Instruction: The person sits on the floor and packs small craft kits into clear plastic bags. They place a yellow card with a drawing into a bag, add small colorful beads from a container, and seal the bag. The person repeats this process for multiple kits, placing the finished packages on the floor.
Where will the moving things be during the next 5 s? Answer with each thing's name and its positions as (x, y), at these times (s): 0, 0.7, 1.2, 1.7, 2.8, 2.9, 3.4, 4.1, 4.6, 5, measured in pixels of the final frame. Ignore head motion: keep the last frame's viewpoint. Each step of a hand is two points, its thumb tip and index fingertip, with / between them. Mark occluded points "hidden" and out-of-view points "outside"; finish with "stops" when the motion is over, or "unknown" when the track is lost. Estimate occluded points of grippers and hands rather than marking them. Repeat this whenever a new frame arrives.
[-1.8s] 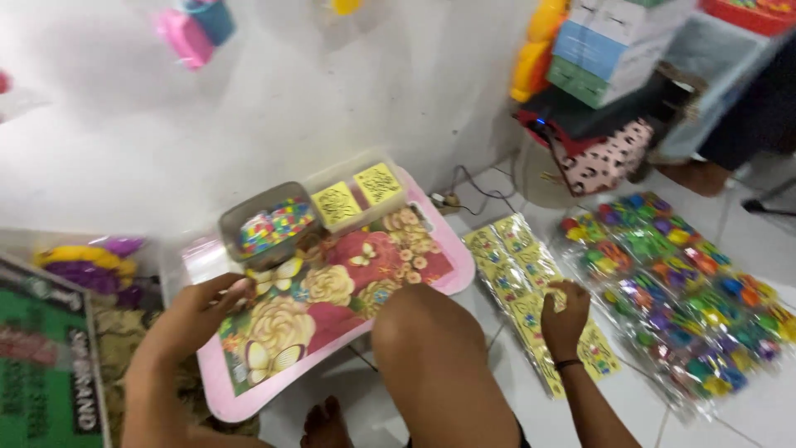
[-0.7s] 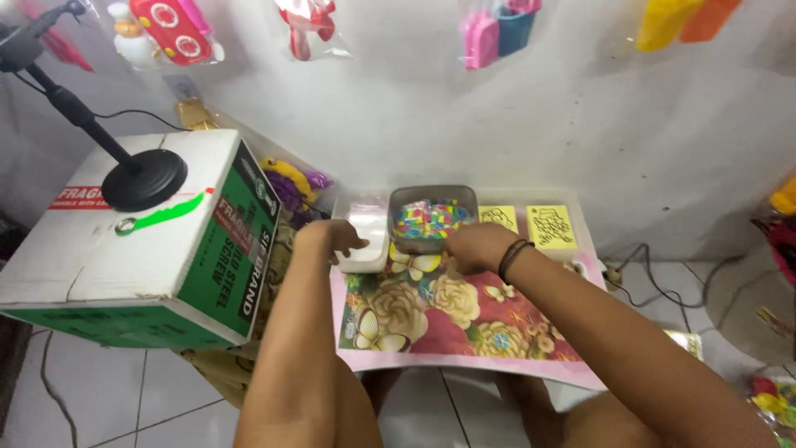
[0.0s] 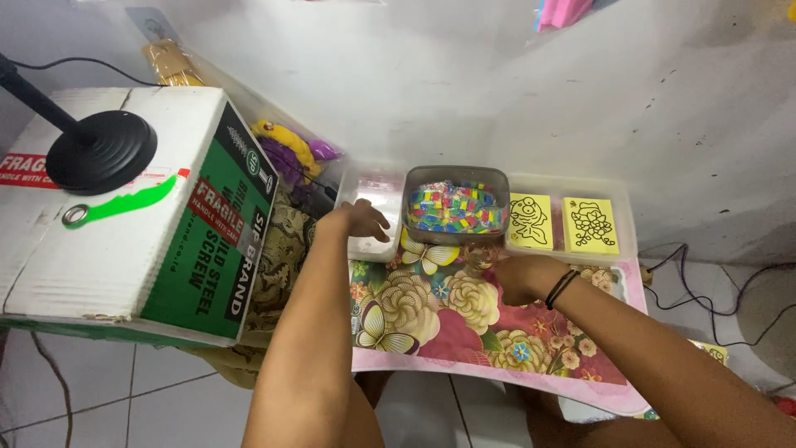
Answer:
clear plastic bag: (377, 209) (378, 217) (386, 203) (501, 234) (503, 244) (506, 246) (507, 249) (504, 239) (510, 233) (510, 230)
left hand: (378, 236)/(372, 228) (384, 254)/(373, 239) (383, 188)/(375, 183) (458, 262)/(475, 254) (480, 242)/(475, 241) (480, 243)/(475, 242) (480, 244)/(480, 243) (478, 259)/(484, 233) (467, 246)/(473, 226) (465, 244)/(471, 227)
right hand: (506, 298)/(513, 296) (510, 294)/(506, 285) (511, 272)/(518, 275) (522, 229)/(515, 228) (544, 236)/(539, 236) (547, 237)/(542, 238) (554, 234)/(529, 239) (527, 257)/(504, 230) (557, 217)/(549, 206) (528, 249)/(542, 246)

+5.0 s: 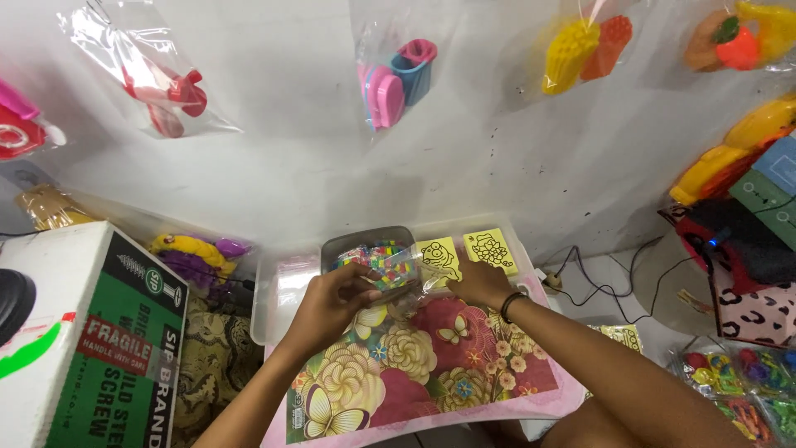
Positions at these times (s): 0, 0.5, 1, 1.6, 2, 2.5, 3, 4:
clear plastic bag: (404, 276) (406, 280) (404, 280) (400, 281) (400, 279) (398, 281) (396, 281) (384, 288)
right hand: (446, 283)/(460, 276) (448, 285)/(457, 284) (451, 282)/(459, 281) (458, 269)/(457, 258) (459, 267)/(456, 259) (460, 265)/(457, 258) (471, 239)/(464, 229) (469, 232)/(455, 225)

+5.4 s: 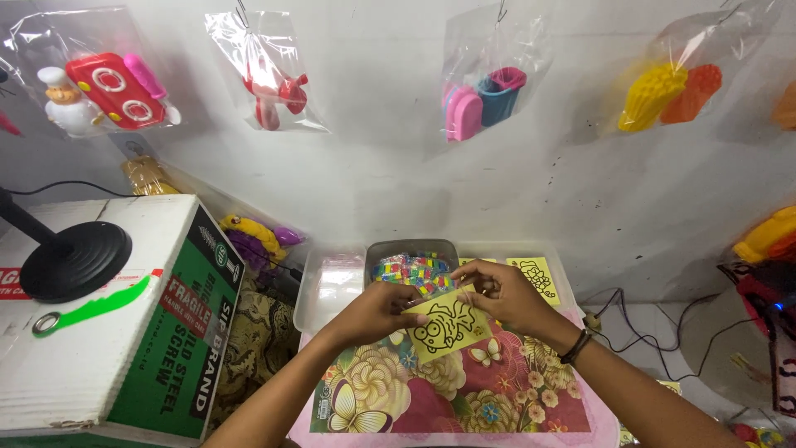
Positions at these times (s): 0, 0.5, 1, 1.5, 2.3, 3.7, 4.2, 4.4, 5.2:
clear plastic bag: (444, 324) (445, 327) (445, 321) (442, 320) (439, 321) (417, 300) (414, 298) (417, 302) (413, 314)
yellow card with fish drawing: (446, 325) (446, 327) (446, 321) (442, 320) (439, 321) (413, 301) (409, 300) (412, 306) (410, 317)
left hand: (423, 323)/(424, 315) (424, 321)/(426, 313) (416, 323)/(423, 315) (418, 320)/(425, 309) (421, 326)/(426, 314) (405, 303)/(414, 256) (398, 301)/(413, 297) (402, 309)/(414, 307) (409, 313)/(413, 314)
right hand: (463, 298)/(453, 276) (464, 324)/(486, 322) (467, 319)/(462, 309) (456, 318)/(453, 308) (451, 315)/(466, 318) (472, 274)/(465, 280) (468, 325)/(451, 322) (466, 326)/(449, 325) (454, 340)/(455, 336)

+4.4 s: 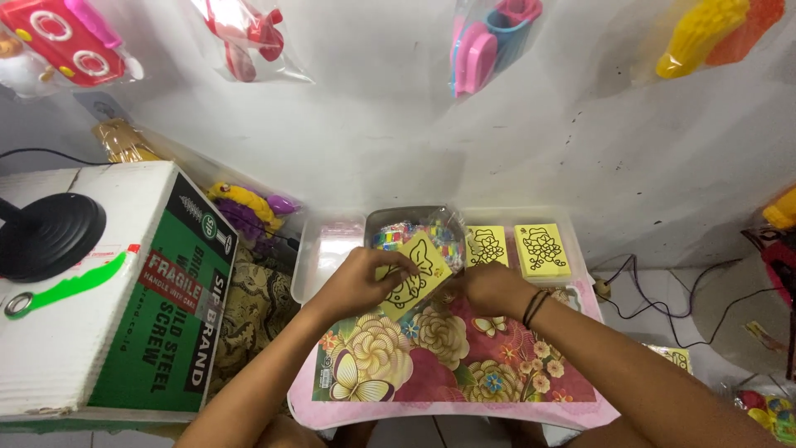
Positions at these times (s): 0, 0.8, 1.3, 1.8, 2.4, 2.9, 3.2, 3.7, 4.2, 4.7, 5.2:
clear plastic bag: (418, 270) (414, 282) (414, 282) (413, 277) (414, 298) stops
yellow card with fish drawing: (413, 274) (410, 285) (412, 283) (408, 278) (412, 298) stops
left hand: (401, 278)/(414, 276) (408, 282)/(414, 283) (407, 287)/(415, 287) (404, 277)/(413, 275) (423, 310)/(422, 302) (417, 304)/(422, 299) stops
right hand: (469, 294)/(451, 292) (456, 307)/(457, 303) (456, 301)/(462, 298) (460, 288)/(465, 288) (443, 282)/(441, 289) stops

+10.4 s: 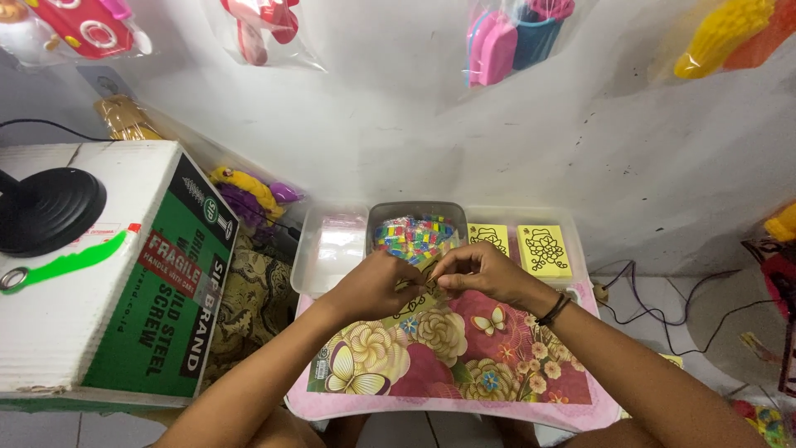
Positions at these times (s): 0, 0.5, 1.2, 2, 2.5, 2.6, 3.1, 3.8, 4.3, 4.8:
left hand: (419, 291)/(420, 293) (415, 292)/(417, 293) (417, 296)/(424, 295) (422, 298)/(428, 299) (424, 298)/(428, 300) (423, 299)/(427, 300) (424, 299)/(427, 301) (429, 296)/(434, 299) stops

